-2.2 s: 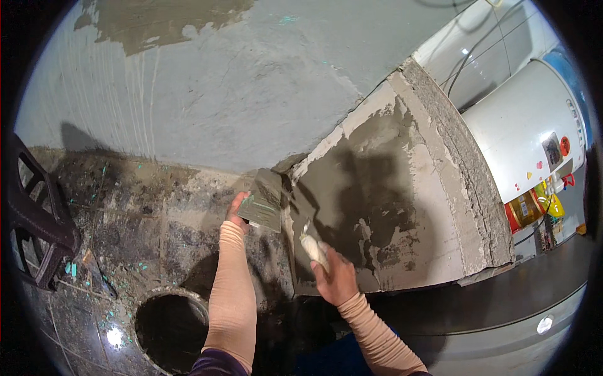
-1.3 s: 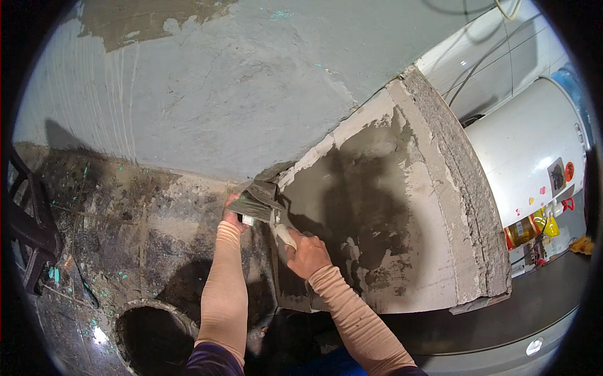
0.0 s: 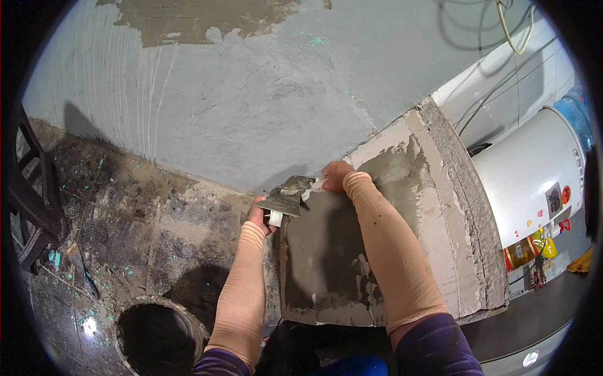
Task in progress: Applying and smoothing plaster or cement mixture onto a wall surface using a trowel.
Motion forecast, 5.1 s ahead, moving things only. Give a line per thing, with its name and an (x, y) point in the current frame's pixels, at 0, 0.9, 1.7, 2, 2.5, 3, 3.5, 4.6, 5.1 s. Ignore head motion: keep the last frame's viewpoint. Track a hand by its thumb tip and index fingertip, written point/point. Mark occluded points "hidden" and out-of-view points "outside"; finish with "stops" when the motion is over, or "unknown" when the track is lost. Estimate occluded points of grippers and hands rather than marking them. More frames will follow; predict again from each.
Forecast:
pointed trowel with pale handle: (306, 185) (328, 158) (298, 193) (295, 188) (288, 193) (312, 176) (292, 192) (339, 152) (280, 196)
rectangular green plastering float: (280, 202) (277, 203) (268, 208) (262, 218) (263, 223) (268, 222) (259, 227) (266, 228) (256, 234)
left hand: (265, 194)/(272, 202) (263, 194)/(268, 201) (248, 202)/(260, 206) (246, 204)/(255, 210) (248, 210)/(254, 215) (253, 208)/(258, 214) (244, 210)/(250, 214) (250, 210)/(254, 216) (237, 215)/(241, 221)
right hand: (328, 185)/(325, 174) (347, 153)/(341, 143) (320, 204)/(314, 194) (321, 192)/(315, 185) (310, 196)/(302, 189) (332, 169)/(325, 160) (306, 190)/(306, 184) (360, 142)/(360, 132) (293, 197)/(290, 188)

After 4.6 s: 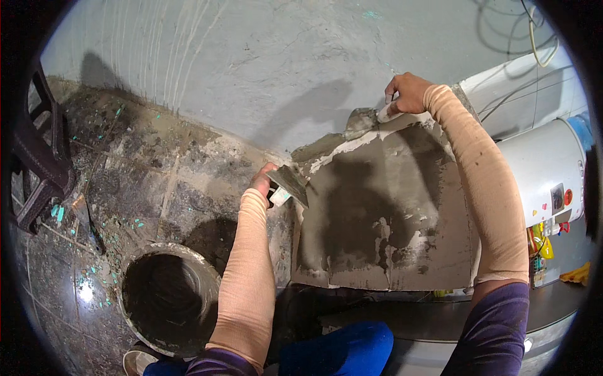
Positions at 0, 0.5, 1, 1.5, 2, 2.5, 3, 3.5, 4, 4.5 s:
pointed trowel with pale handle: (372, 118) (304, 156) (293, 149) (312, 150) (338, 139) (382, 119) (360, 132) (398, 116) (392, 115) (428, 116)
rectangular green plastering float: (288, 185) (278, 190) (276, 195) (291, 189) (293, 189) (293, 188) (294, 189) (291, 185) (289, 187) (290, 181)
left hand: (275, 166)/(278, 172) (262, 170)/(264, 176) (261, 174)/(267, 179) (274, 167)/(280, 173) (279, 165)/(283, 172) (280, 168)/(283, 174) (281, 164)/(285, 171) (278, 164)/(281, 170) stops
right hand: (394, 112)/(393, 103) (318, 157)/(315, 149) (298, 147)/(303, 141) (322, 140)/(328, 132) (351, 141)/(354, 129) (405, 122)/(401, 112) (380, 133)/(377, 124) (430, 117)/(424, 108) (416, 110)/(411, 99) (475, 120)/(457, 104)

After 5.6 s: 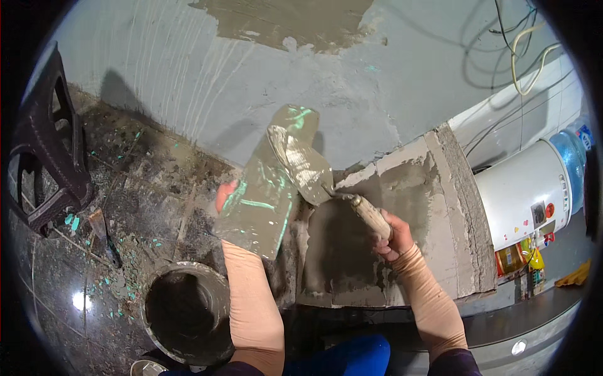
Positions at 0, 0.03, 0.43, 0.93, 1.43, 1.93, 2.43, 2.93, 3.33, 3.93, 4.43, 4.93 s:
pointed trowel with pale handle: (328, 191) (330, 195) (368, 204) (325, 268) (336, 234) (358, 202) (404, 178) (393, 167) (388, 153) (388, 161) (373, 155) (368, 165)
rectangular green plastering float: (267, 183) (264, 181) (254, 168) (260, 172) (276, 181) (282, 187) (285, 197) (281, 198) (278, 197) stops
left hand: (232, 182)/(250, 175) (229, 182)/(248, 175) (216, 163)/(234, 161) (229, 163)/(238, 165) (244, 169)/(256, 172) (241, 184)/(265, 180) (255, 181)/(270, 184) (259, 179)/(270, 181) (257, 179)/(266, 185) (259, 180)/(271, 184) (252, 178)/(263, 183) (255, 179)/(264, 185)
right hand: (385, 210)/(371, 217) (386, 215)/(373, 222) (418, 255)/(398, 255) (365, 319)/(366, 298) (364, 289)/(364, 264) (375, 260)/(378, 237) (420, 223)/(425, 202) (419, 181)/(414, 168) (408, 148)/(402, 140) (415, 160)/(412, 150) (390, 148)/(387, 139) (383, 162)/(382, 153)

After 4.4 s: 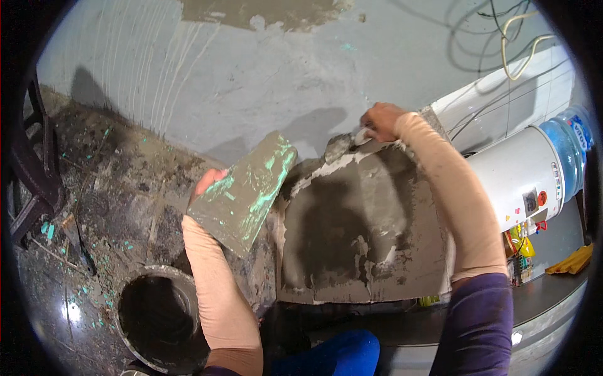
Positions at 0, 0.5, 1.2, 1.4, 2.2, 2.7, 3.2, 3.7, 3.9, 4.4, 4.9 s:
pointed trowel with pale handle: (351, 140) (345, 151) (338, 158) (330, 156) (345, 148) (357, 144) (332, 158) (334, 158) (322, 155) (308, 162) (304, 171)
rectangular green plastering float: (245, 194) (245, 195) (245, 195) (241, 196) (243, 196) (240, 193) (238, 205) (240, 203) (235, 203) (237, 204) (231, 203)
right hand: (369, 133)/(365, 123) (361, 147)/(360, 138) (356, 151)/(354, 140) (350, 152)/(346, 144) (372, 145)/(367, 135) (387, 138)/(383, 129) (355, 155)/(350, 145) (355, 150)/(351, 141) (346, 152)/(342, 143) (326, 162)/(321, 152) (322, 172)/(317, 161)

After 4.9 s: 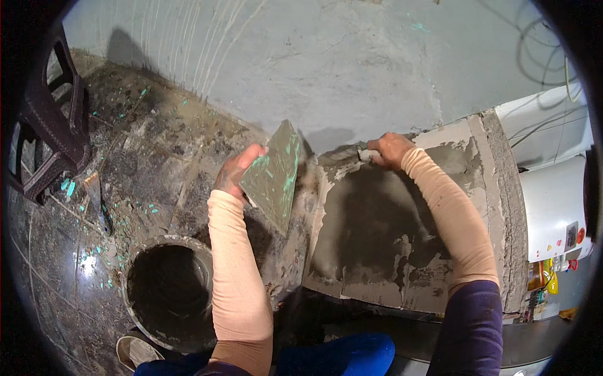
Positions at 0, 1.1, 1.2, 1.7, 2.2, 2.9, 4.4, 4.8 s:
pointed trowel with pale handle: (356, 155) (339, 157) (339, 156) (333, 157) (331, 157) (329, 154) (224, 334) (246, 345)
rectangular green plastering float: (274, 177) (276, 176) (276, 177) (276, 179) (272, 179) (268, 181) outside outside
left hand: (254, 149)/(263, 152) (262, 149)/(266, 155) (261, 149)/(266, 155) (260, 151)/(266, 155) (256, 150)/(263, 154) (252, 149)/(258, 157) outside outside
right hand: (375, 159)/(370, 146) (350, 165)/(345, 158) (347, 165)/(343, 160) (342, 161)/(338, 157) (343, 164)/(339, 159) (344, 157)/(339, 149) (291, 359)/(285, 362) outside/(285, 373)

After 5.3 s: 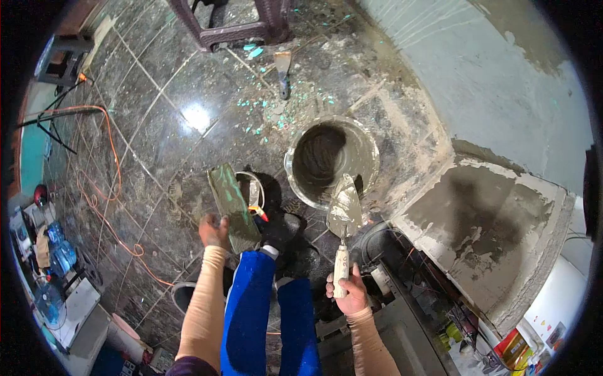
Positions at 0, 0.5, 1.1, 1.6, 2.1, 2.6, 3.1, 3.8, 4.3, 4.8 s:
pointed trowel with pale handle: (343, 227) (365, 231) hidden hidden hidden hidden hidden hidden hidden hidden
black bucket of cement mix: (332, 163) (332, 160) (475, 174) hidden hidden hidden hidden hidden hidden hidden
left hand: (224, 220)/(213, 213) (306, 191)/(307, 187) (264, 259)/(275, 220) unknown
right hand: (344, 278)/(343, 264) (361, 275)/(362, 266) unknown

